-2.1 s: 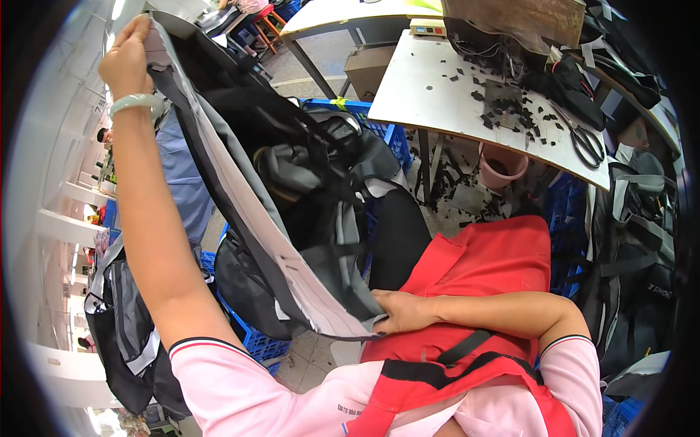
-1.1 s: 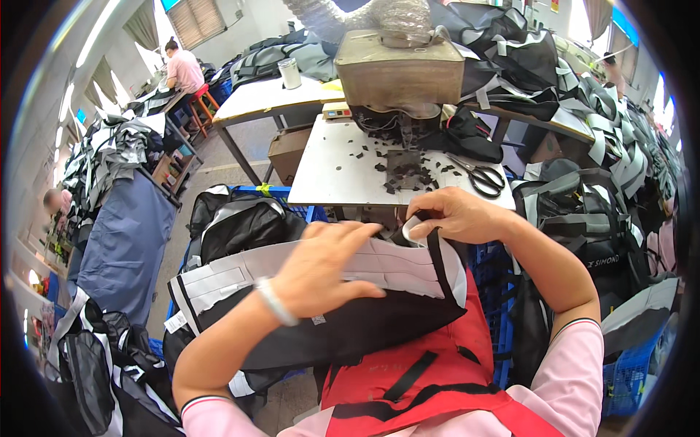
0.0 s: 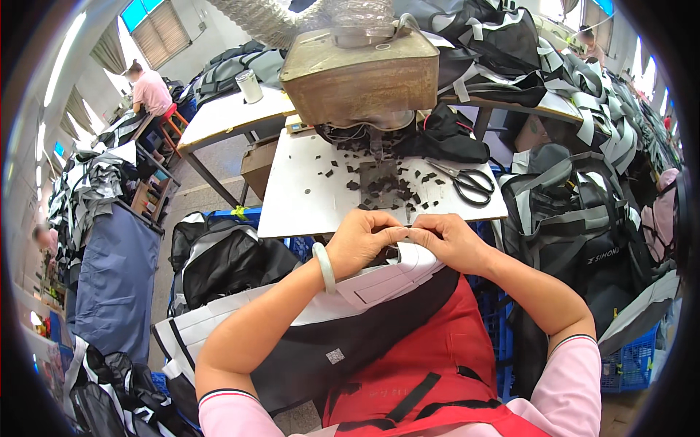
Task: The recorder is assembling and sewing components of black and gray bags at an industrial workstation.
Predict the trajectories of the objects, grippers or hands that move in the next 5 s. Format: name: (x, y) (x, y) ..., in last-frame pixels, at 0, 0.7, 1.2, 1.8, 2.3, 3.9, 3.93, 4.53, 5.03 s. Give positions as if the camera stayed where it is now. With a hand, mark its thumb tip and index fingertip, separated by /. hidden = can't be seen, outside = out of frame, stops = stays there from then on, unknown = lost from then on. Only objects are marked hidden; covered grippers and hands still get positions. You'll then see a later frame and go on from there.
black and gray bag with white trim: (317, 333) (323, 292) (331, 290) (331, 288) (327, 289) (350, 319) (352, 319) (379, 309) (383, 288)
left hand: (405, 235)/(404, 240) (373, 187)/(374, 193) (346, 178)/(351, 178) (367, 174)/(370, 181) (351, 164)/(357, 172) (365, 376)/(360, 353) (370, 375)/(364, 358) (371, 271)/(369, 263) (373, 186)/(371, 184)
right hand: (411, 234)/(416, 242) (392, 200)/(393, 201) (394, 184)/(392, 186) (386, 190)/(385, 190) (393, 187)/(394, 190) (485, 279)/(475, 270) (483, 284)/(474, 272) (416, 276)/(423, 264) (409, 194)/(418, 196)

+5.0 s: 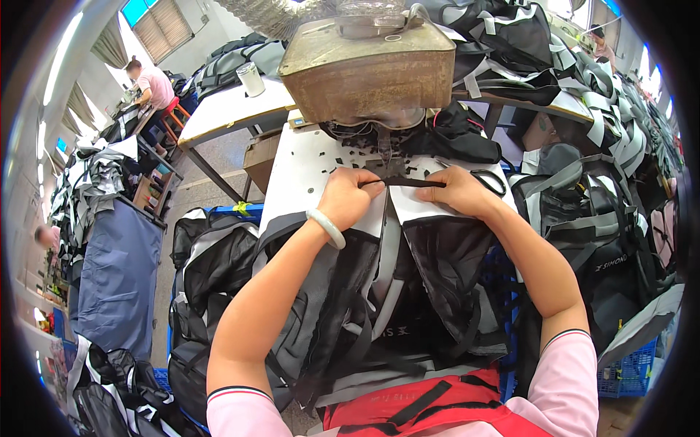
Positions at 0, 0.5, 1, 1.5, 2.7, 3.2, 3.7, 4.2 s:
black and gray bag with white trim: (388, 295) (387, 288) (385, 294) (396, 300) (602, 232) (625, 228) (574, 242) (566, 255)
black bag with long white band: (642, 322) (642, 322) (642, 322) (642, 322) (642, 322) (604, 338) (565, 343) (552, 346)
left hand: (379, 187)/(377, 184) (378, 175)/(375, 173) (354, 226)/(354, 233) (299, 310)/(275, 295) (558, 240)/(534, 200) (609, 243)/(626, 215) (540, 281)/(548, 267) (541, 288)/(546, 272)
right hand: (418, 196)/(427, 198) (413, 183)/(418, 187) (442, 212)/(445, 229) (478, 270)/(495, 233) (649, 216)/(653, 223) (629, 303)/(637, 295) (588, 308)/(596, 301) (576, 309)/(582, 303)

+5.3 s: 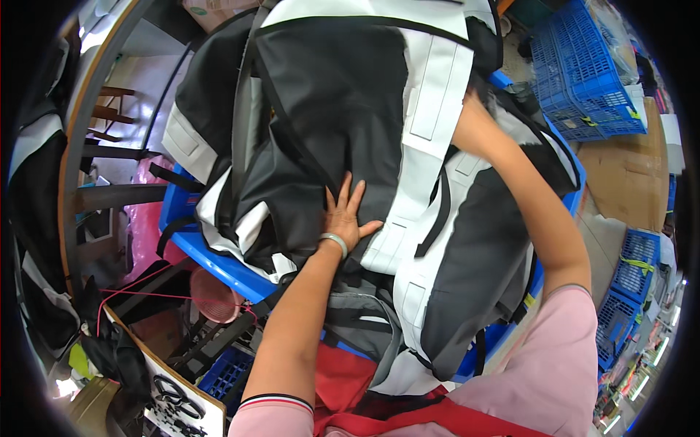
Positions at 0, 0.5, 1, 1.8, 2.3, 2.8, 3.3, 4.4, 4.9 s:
black and gray bag with white trim: (350, 131) (376, 156) (369, 126) (376, 156) (356, 110) stops
black bag with long white band: (470, 257) (487, 275) (512, 228) (495, 273) stops
left hand: (380, 226)/(364, 181) (403, 218)/(386, 172) (406, 225)/(390, 176) (408, 243)/(399, 210) (366, 384)/(366, 375) (302, 429)/(306, 425) (335, 424)/(335, 421) outside outside
right hand: (436, 114)/(426, 98) (471, 185)/(468, 168) (410, 317)/(396, 304) (381, 65)/(376, 39) (346, 229)/(315, 210) (321, 331)/(311, 324) (303, 361)/(300, 360) (301, 367)/(297, 364) outside

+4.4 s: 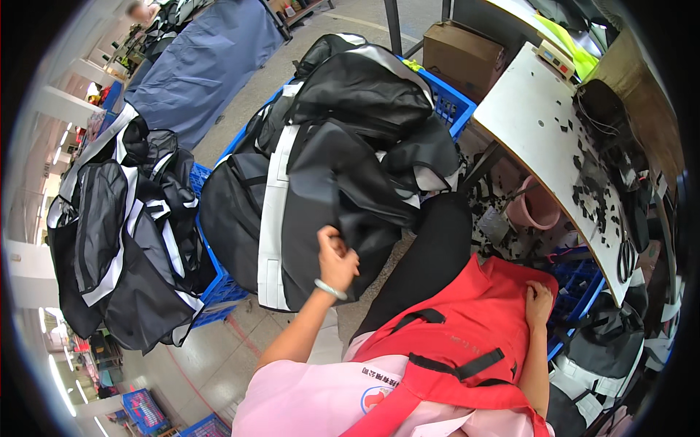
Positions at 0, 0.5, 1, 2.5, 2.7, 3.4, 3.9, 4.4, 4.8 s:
black and gray bag with white trim: (339, 191) (343, 202) (313, 193) (424, 207) (473, 236) (577, 303) (573, 279) (563, 269) (559, 268)
left hand: (352, 249)/(338, 233) (396, 281)/(395, 268) (382, 205)/(375, 193) (440, 273)/(435, 302) (483, 267)/(483, 227) (621, 250)/(618, 246) (613, 214)/(605, 225) (609, 195)/(602, 191) (605, 184)/(601, 184)
right hand: (530, 289)/(529, 284) (412, 253)/(413, 233) (414, 246)/(418, 213) (481, 293)/(483, 287) (548, 326)/(545, 322) (634, 284)/(628, 285) (627, 234)/(623, 237) (622, 220)/(618, 220) (617, 217)/(615, 220)

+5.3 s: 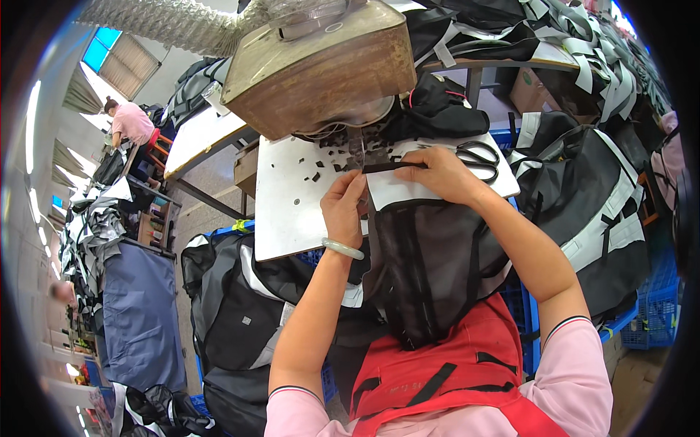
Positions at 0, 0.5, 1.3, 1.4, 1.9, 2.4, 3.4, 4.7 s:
black and gray bag with white trim: (416, 262) (415, 262) (424, 261) (428, 263) (431, 284) (379, 308) (353, 348) (401, 271)
left hand: (359, 176)/(363, 172) (358, 173)/(363, 173) (339, 224)/(343, 220) (334, 249)/(336, 240) (407, 324)/(398, 318) (286, 269)/(310, 274) (289, 289)/(284, 280) (368, 191)/(367, 190)
right hand: (400, 174)/(411, 171) (399, 171)/(409, 170) (405, 170)/(409, 167) (430, 170)/(430, 166) (511, 190)/(506, 182) (499, 205)/(486, 200) (418, 347)/(394, 320) (396, 181)/(396, 181)

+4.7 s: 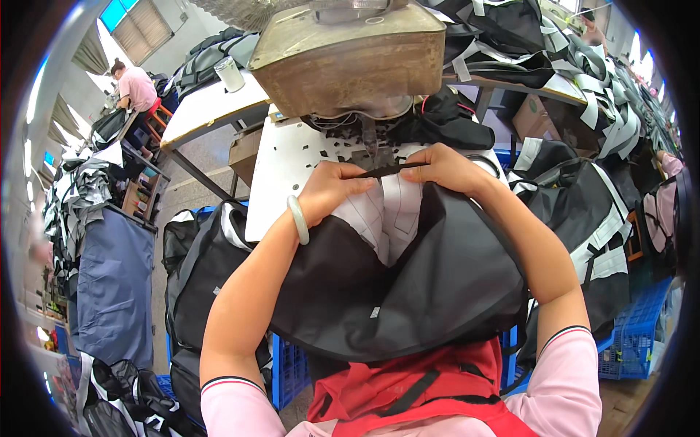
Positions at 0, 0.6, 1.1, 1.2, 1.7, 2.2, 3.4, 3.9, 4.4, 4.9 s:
black and gray bag with white trim: (394, 268) (398, 258) (399, 306) (400, 304) (385, 312) (381, 319) (384, 275) (381, 294) (359, 320) (379, 325)
black-handled scissors: (486, 166) (486, 166) (486, 166) (486, 166) (451, 188) (414, 265) (454, 164) (462, 168) (451, 184) (451, 184)
left hand: (373, 184)/(371, 184) (361, 166)/(360, 166) (365, 265)/(363, 259) (373, 267)/(370, 262) (365, 254)/(367, 247) (358, 245)/(363, 237) (357, 166)/(349, 160) (394, 215)/(390, 208) (463, 377)/(469, 367) (293, 278)/(297, 264)
right hand: (402, 178)/(400, 179) (396, 156)/(393, 160) (443, 243)/(445, 246) (457, 234)/(464, 237) (464, 209)/(460, 194) (419, 293)/(419, 260) (463, 170)/(462, 163) (465, 179)/(461, 174) (383, 361)/(368, 341) (400, 380)/(398, 365)

